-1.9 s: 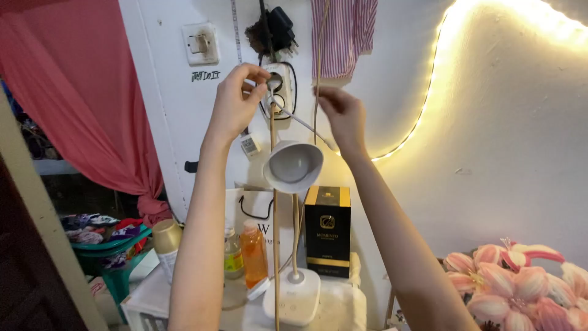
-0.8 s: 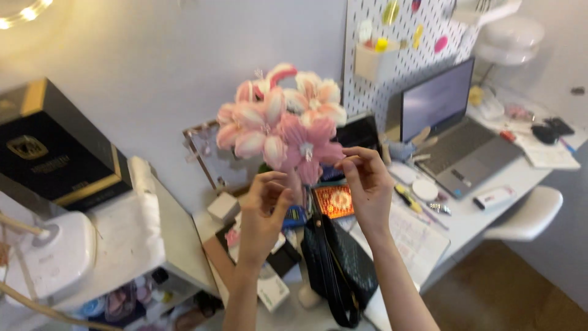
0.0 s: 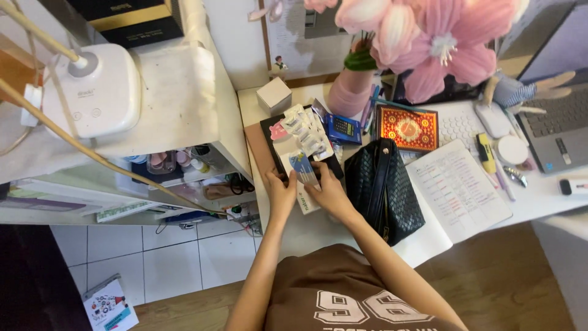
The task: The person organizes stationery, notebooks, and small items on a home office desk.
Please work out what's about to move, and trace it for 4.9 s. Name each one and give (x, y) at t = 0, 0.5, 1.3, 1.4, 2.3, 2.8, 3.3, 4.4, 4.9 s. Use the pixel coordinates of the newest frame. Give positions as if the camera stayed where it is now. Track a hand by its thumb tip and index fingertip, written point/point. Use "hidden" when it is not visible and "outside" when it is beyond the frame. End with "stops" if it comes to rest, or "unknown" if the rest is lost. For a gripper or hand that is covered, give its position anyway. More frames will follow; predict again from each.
white and blue supplement box: (304, 182) (305, 175) (311, 193) (311, 193) (309, 183) (310, 182) (311, 185) (311, 190) (306, 182)
silver blister strip: (314, 145) (314, 145) (314, 145) (313, 132) (313, 139) (360, 139) (315, 170) hidden hidden
silver blister strip: hidden hidden hidden hidden hidden hidden (326, 150) (322, 152) (349, 149)
left hand: (294, 171)/(275, 165) (312, 174)/(290, 149) (320, 198)/(293, 174) (319, 197)/(292, 177) (317, 199)/(288, 185) (318, 197)/(288, 182) (327, 201)/(298, 191) (323, 212)/(302, 198) (319, 194)/(298, 180)
right hand: (306, 185)/(314, 162) (309, 194)/(323, 156) (331, 151)/(329, 142) (329, 146)/(326, 141) (330, 135)/(334, 129) (396, 132)/(399, 128) (330, 180)/(322, 173) (342, 149)/(344, 141) (389, 133)/(390, 123)

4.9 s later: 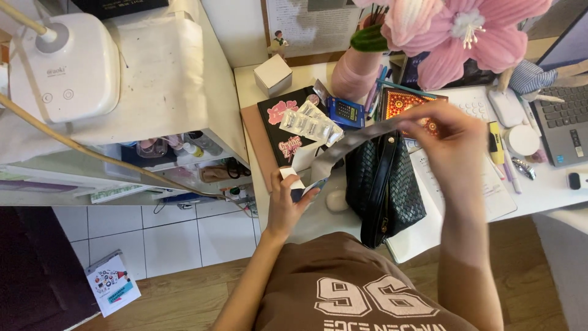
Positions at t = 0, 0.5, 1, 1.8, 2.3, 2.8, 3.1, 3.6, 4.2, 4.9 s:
white and blue supplement box: (306, 179) (307, 180) (298, 178) (298, 177) (302, 178) (300, 180) (300, 174) (294, 177) (303, 187) (303, 195)
silver blister strip: (354, 143) (314, 165) hidden hidden hidden hidden hidden hidden hidden hidden
silver blister strip: (304, 125) (304, 125) (303, 126) (328, 115) (318, 159) (302, 161) hidden hidden hidden hidden
silver blister strip: (320, 118) (320, 118) (320, 118) (320, 118) (320, 118) (320, 118) (320, 118) (315, 119) (346, 96) (344, 113)
left hand: (318, 190)/(296, 175) (322, 192)/(300, 174) (307, 184)/(280, 172) (310, 183)/(283, 171) (316, 184)/(291, 171) (316, 189)/(292, 172) (310, 187)/(286, 172) (307, 187)/(279, 173) (316, 206)/(286, 193) (315, 205)/(285, 204)
right hand: (399, 126)/(402, 115) (326, 170)/(321, 163) (325, 123)/(323, 115) (359, 116)/(358, 107) (344, 147)/(340, 136) (309, 176)/(306, 168) (315, 145)/(312, 140) (330, 136)/(340, 117) (356, 118)/(356, 112) (359, 129)/(363, 121)

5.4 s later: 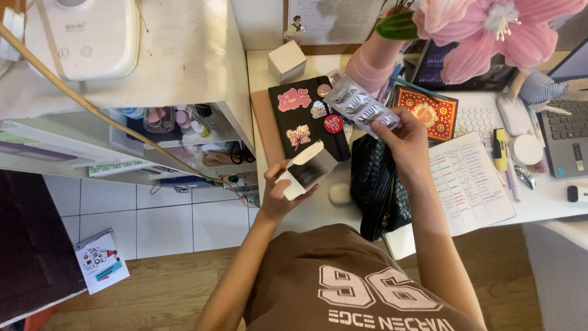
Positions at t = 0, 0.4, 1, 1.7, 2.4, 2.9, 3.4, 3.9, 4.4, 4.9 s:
white and blue supplement box: (308, 171) (310, 170) (319, 154) (312, 148) (299, 155) (294, 156) (295, 150) (301, 151) (307, 156) (311, 170)
silver blister strip: (361, 107) (359, 108) (353, 146) (318, 138) hidden hidden hidden hidden hidden hidden
silver blister strip: (334, 77) (334, 77) (334, 77) (334, 77) hidden hidden hidden (332, 102) (352, 118) (352, 158)
left hand: (317, 185)/(289, 181) (321, 182)/(292, 172) (325, 173)/(297, 155) (326, 166)/(296, 148) (311, 173)/(276, 162) (307, 169)/(272, 157) (308, 164)/(272, 151) (313, 164)/(279, 152) (317, 173)/(284, 159) (318, 190)/(290, 175)
right hand: (373, 124)/(377, 117) (373, 124)/(377, 116) (381, 140)/(378, 131) (327, 149)/(325, 133) (327, 73)/(328, 67) (331, 90)/(329, 82) (329, 71)/(331, 63) (354, 108)/(369, 94) (368, 122)/(374, 114) (359, 151)/(365, 146)

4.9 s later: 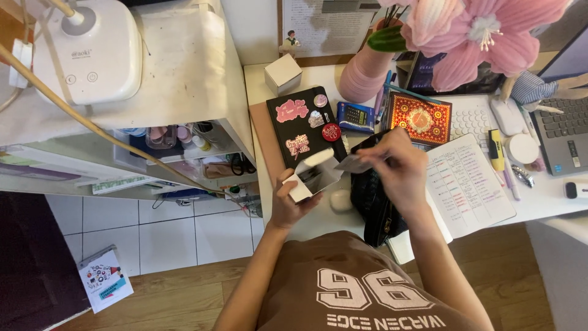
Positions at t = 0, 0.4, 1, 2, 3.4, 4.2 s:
silver blister strip: (355, 164) (338, 162) (347, 152) (335, 165) (306, 168) (309, 172)
left hand: (322, 196)/(294, 183) (327, 193)/(300, 178) (326, 193)/(300, 173) (322, 192)/(293, 177) (312, 184)/(285, 170) (315, 187)/(289, 171)
right hand: (360, 157)/(366, 151) (332, 185)/(323, 179) (323, 184)/(308, 170) (350, 156)/(345, 141) (345, 142)/(343, 134) (327, 149)/(334, 150)

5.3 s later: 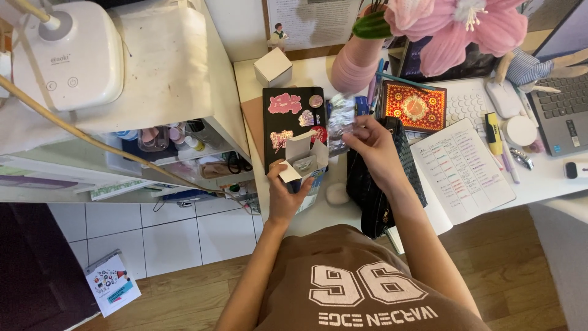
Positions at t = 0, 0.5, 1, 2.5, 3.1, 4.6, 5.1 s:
white and blue supplement box: (306, 168) (303, 170) (305, 172) (310, 174) (312, 172) (308, 179) (306, 181)
silver blister strip: (340, 121) (315, 156) (314, 167) hidden hidden hidden hidden
left hand: (313, 180)/(285, 166) (317, 184)/(290, 169) (322, 184)/(294, 169) (313, 182)/(291, 152) (320, 182)/(293, 156) (309, 172)/(291, 153) (305, 171)/(285, 150)
right hand: (346, 138)/(348, 126) (323, 168)/(317, 145) (320, 164)/(313, 150) (326, 171)/(321, 160) (321, 167)/(321, 165) (317, 152)/(325, 118) (315, 159)/(312, 144)

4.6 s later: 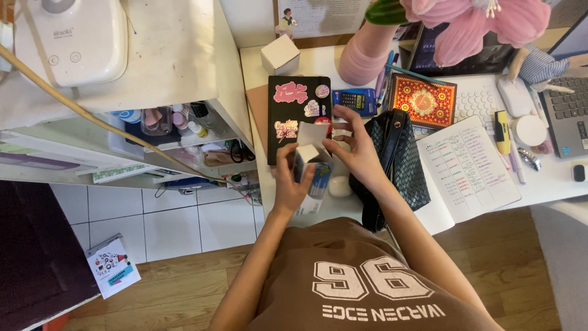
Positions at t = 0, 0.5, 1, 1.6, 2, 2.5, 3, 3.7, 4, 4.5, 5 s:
white and blue supplement box: (313, 173) (311, 174) (313, 174) (314, 182) (309, 187) (307, 186) (310, 188) (312, 191) (314, 188) (306, 191) (306, 191)
left hand: (314, 165)/(297, 145) (310, 164)/(290, 142) (313, 164)/(297, 143) (308, 159)/(307, 147) (304, 157)/(305, 154) (297, 162)/(300, 153) (318, 206)/(293, 169) (303, 214)/(305, 170) (317, 198)/(310, 163) (319, 156)/(319, 142) (281, 85)/(261, 63)
right hand: (324, 145)/(334, 111) (321, 152)/(319, 137) (319, 160)/(315, 145) (319, 159)/(313, 149) (318, 165)/(311, 152) (307, 179)/(306, 150) (310, 184)/(319, 166) (320, 176)/(325, 165) (330, 165)/(336, 156) (328, 158)/(327, 147) (328, 127)/(322, 119)

